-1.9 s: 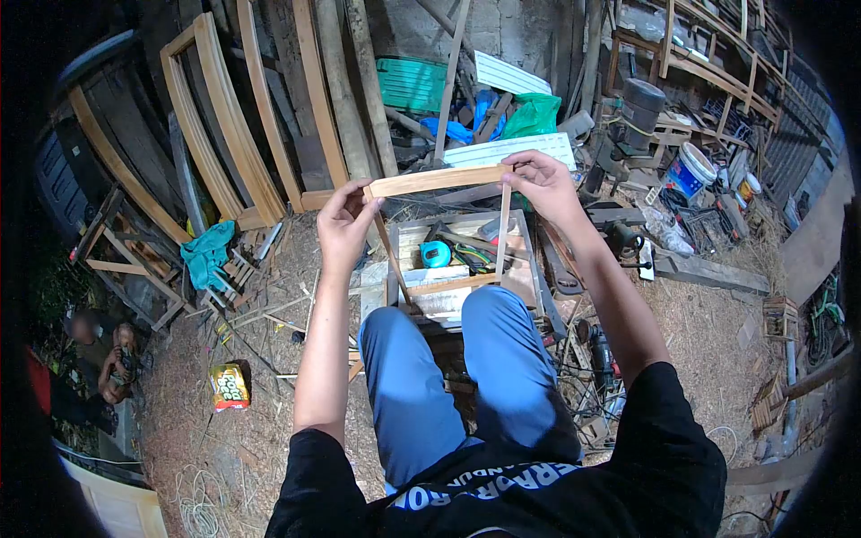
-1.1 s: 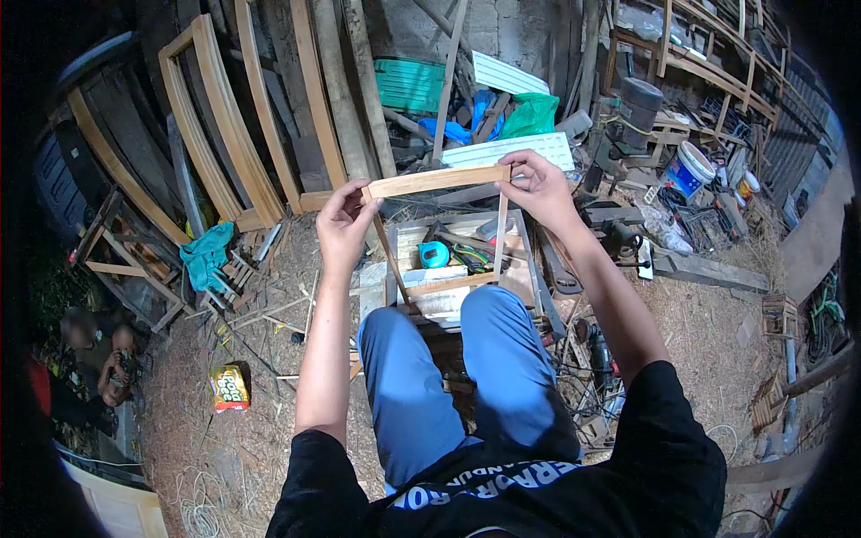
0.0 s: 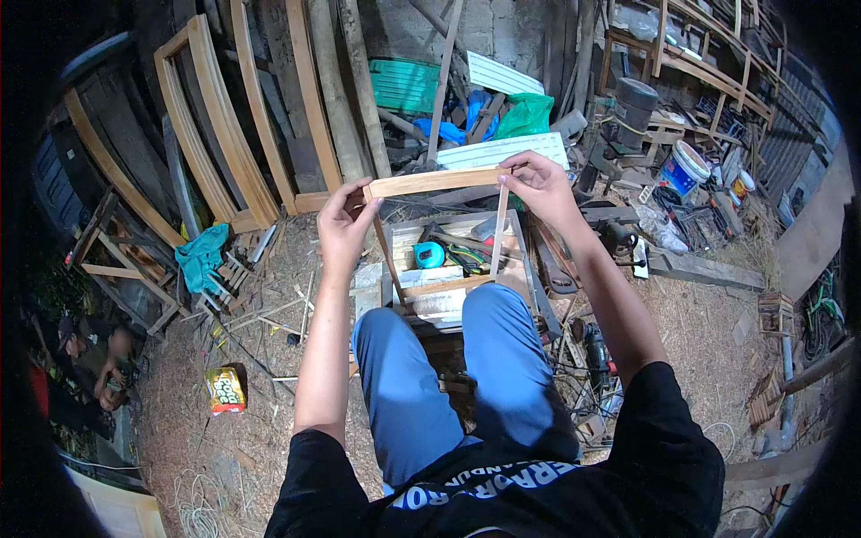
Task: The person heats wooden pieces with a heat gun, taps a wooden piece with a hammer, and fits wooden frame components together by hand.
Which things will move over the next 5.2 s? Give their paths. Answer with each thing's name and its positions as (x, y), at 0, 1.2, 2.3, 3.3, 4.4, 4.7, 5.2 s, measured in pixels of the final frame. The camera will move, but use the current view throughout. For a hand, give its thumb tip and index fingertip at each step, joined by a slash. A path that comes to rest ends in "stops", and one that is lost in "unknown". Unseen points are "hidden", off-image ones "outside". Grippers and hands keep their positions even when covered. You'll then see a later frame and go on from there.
light wooden rectangular frame: (439, 230) (430, 226) (366, 264) (367, 287) stops
left hand: (378, 200)/(368, 180) (367, 174)/(373, 174) (420, 207)/(416, 201) (433, 243)/(425, 239) stops
right hand: (502, 179)/(501, 167) (505, 181)/(508, 168) (447, 271)/(453, 264) (445, 297)/(446, 288) (444, 243)/(444, 235) stops

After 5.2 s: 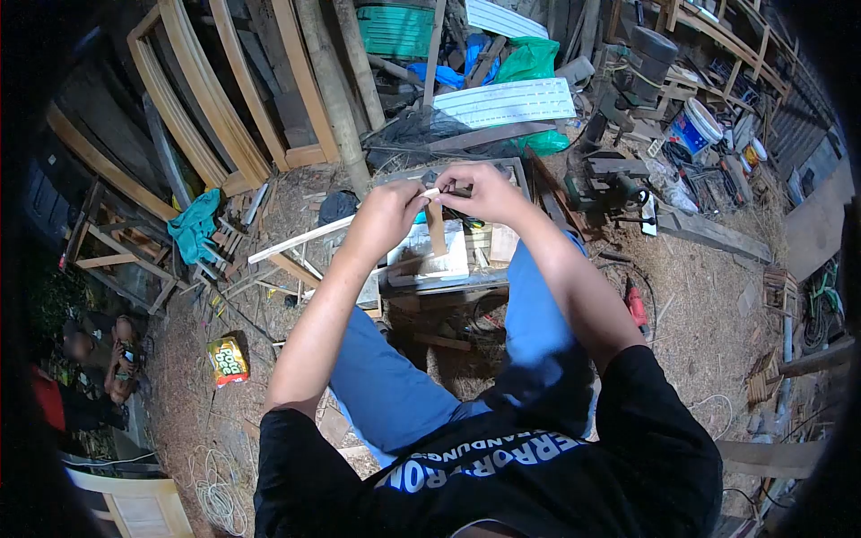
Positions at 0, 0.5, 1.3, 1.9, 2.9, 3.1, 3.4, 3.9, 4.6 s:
light wooden rectangular frame: (355, 247) (353, 248) (354, 249) (354, 247) (357, 247) (357, 246) (357, 246) (358, 246) (576, 165)
left hand: (426, 201)/(418, 196) (425, 202)/(418, 196) (424, 202)/(415, 197) (426, 203)/(414, 197) (425, 202)/(417, 197) (425, 203)/(417, 197) (424, 201)/(419, 198) (425, 202)/(417, 202) (632, 179)/(631, 171)
right hand: (439, 201)/(440, 189) (439, 200)/(437, 193) (437, 199)/(439, 190) (451, 190)/(444, 181) (449, 206)/(442, 196) (450, 208)/(443, 197) (450, 209)/(443, 198) (454, 213)/(443, 201) (662, 215)/(660, 202)

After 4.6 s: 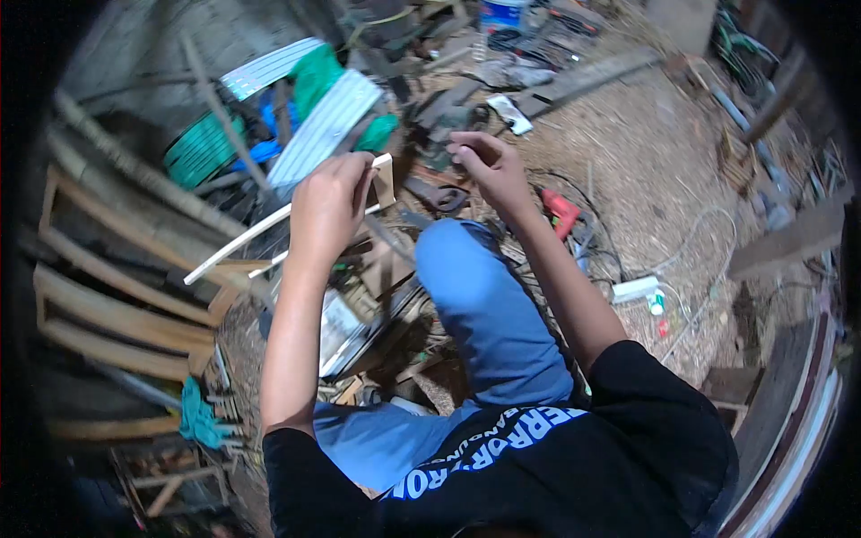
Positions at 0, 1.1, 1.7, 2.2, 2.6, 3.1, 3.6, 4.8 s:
light wooden rectangular frame: (303, 226) (483, 140) (433, 127) (300, 159) (213, 346) (236, 399) (238, 386) (240, 381)
red corded power drill: (562, 211) (560, 206) (566, 178) (510, 97) (362, 121) (227, 190) (208, 243) (173, 277)
left hand: (372, 172)/(365, 165) (525, 158)/(528, 152) (484, 132)/(487, 123) (364, 117)/(359, 111) (229, 278)/(226, 273) (240, 338)/(236, 335) (250, 329)/(248, 325) (252, 328)/(249, 324)
right hand: (460, 151)/(451, 138) (549, 221)/(554, 221) (563, 193)/(561, 190) (521, 139)/(520, 123) (388, 142)/(376, 119) (241, 197)/(244, 173) (203, 244)/(216, 220) (161, 276)/(171, 259)

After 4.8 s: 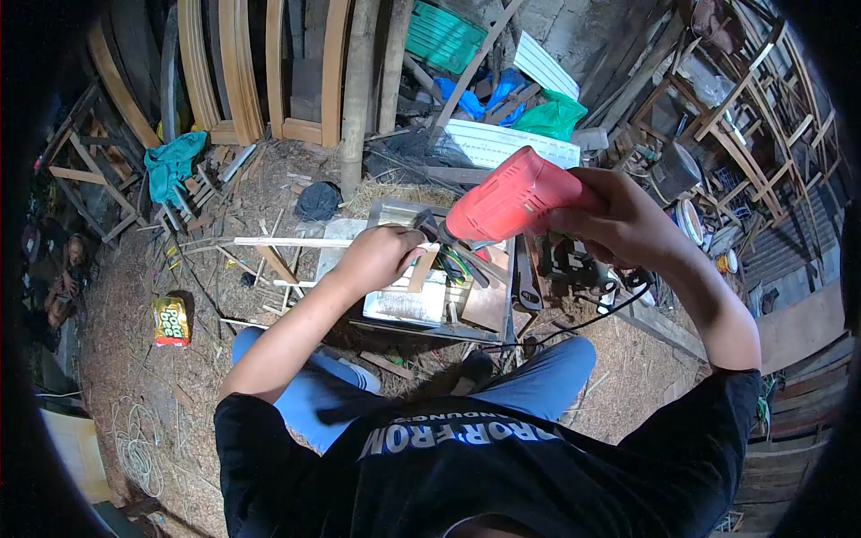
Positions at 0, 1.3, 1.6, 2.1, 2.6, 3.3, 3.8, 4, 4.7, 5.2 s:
red corded power drill: (514, 198) (510, 193) (510, 192) (504, 188) (483, 174) (480, 171) (476, 172) (476, 172) (478, 172) (468, 169)
right hand: (556, 217)/(547, 203) (546, 213)/(542, 199) (546, 211)/(538, 190) (541, 207)/(542, 201) (537, 210)/(546, 205) (532, 200)/(543, 194) (531, 197)/(557, 198) (528, 198)/(549, 198) (541, 208)/(552, 212) (532, 203)/(544, 209)

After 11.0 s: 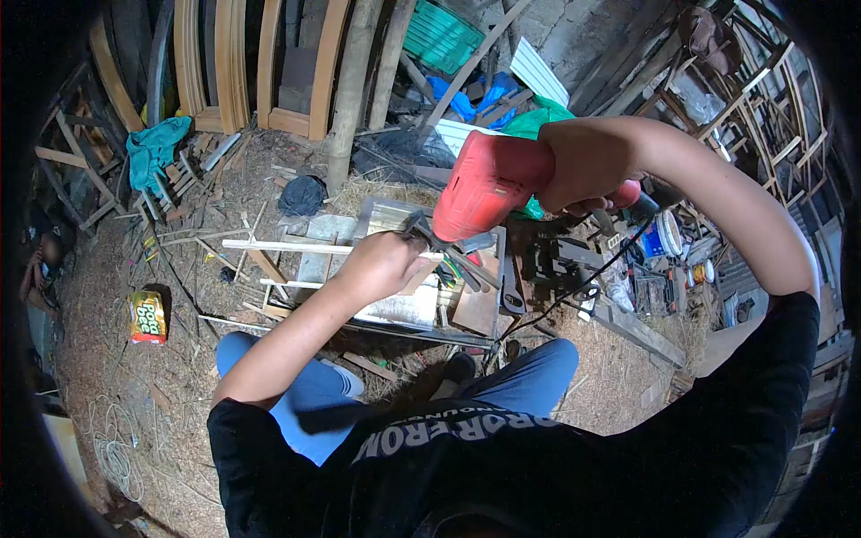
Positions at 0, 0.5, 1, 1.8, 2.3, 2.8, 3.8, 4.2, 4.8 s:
light wooden rectangular frame: (332, 266) (332, 268) (334, 269) (365, 268) (532, 294) (597, 307) (587, 298) (566, 286) (557, 274)
red corded power drill: (488, 182) (491, 184) (494, 184) (616, 237) (649, 297) (619, 332) (549, 377) (558, 371) (558, 371)
left hand: (421, 262)/(415, 253) (423, 263)/(417, 254) (422, 265)/(420, 254) (456, 256)/(449, 248) (576, 291)/(575, 285) (619, 318)/(623, 313) (592, 315)/(599, 313) (576, 304)/(581, 301) (570, 293)/(576, 291)
right hand: (557, 212)/(578, 211) (558, 213)/(581, 215) (557, 214)/(572, 214) (637, 274)/(633, 264) (649, 320)/(650, 305) (613, 340)/(615, 336) (541, 388)/(543, 391) (527, 343)/(529, 340) (509, 330)/(511, 330)

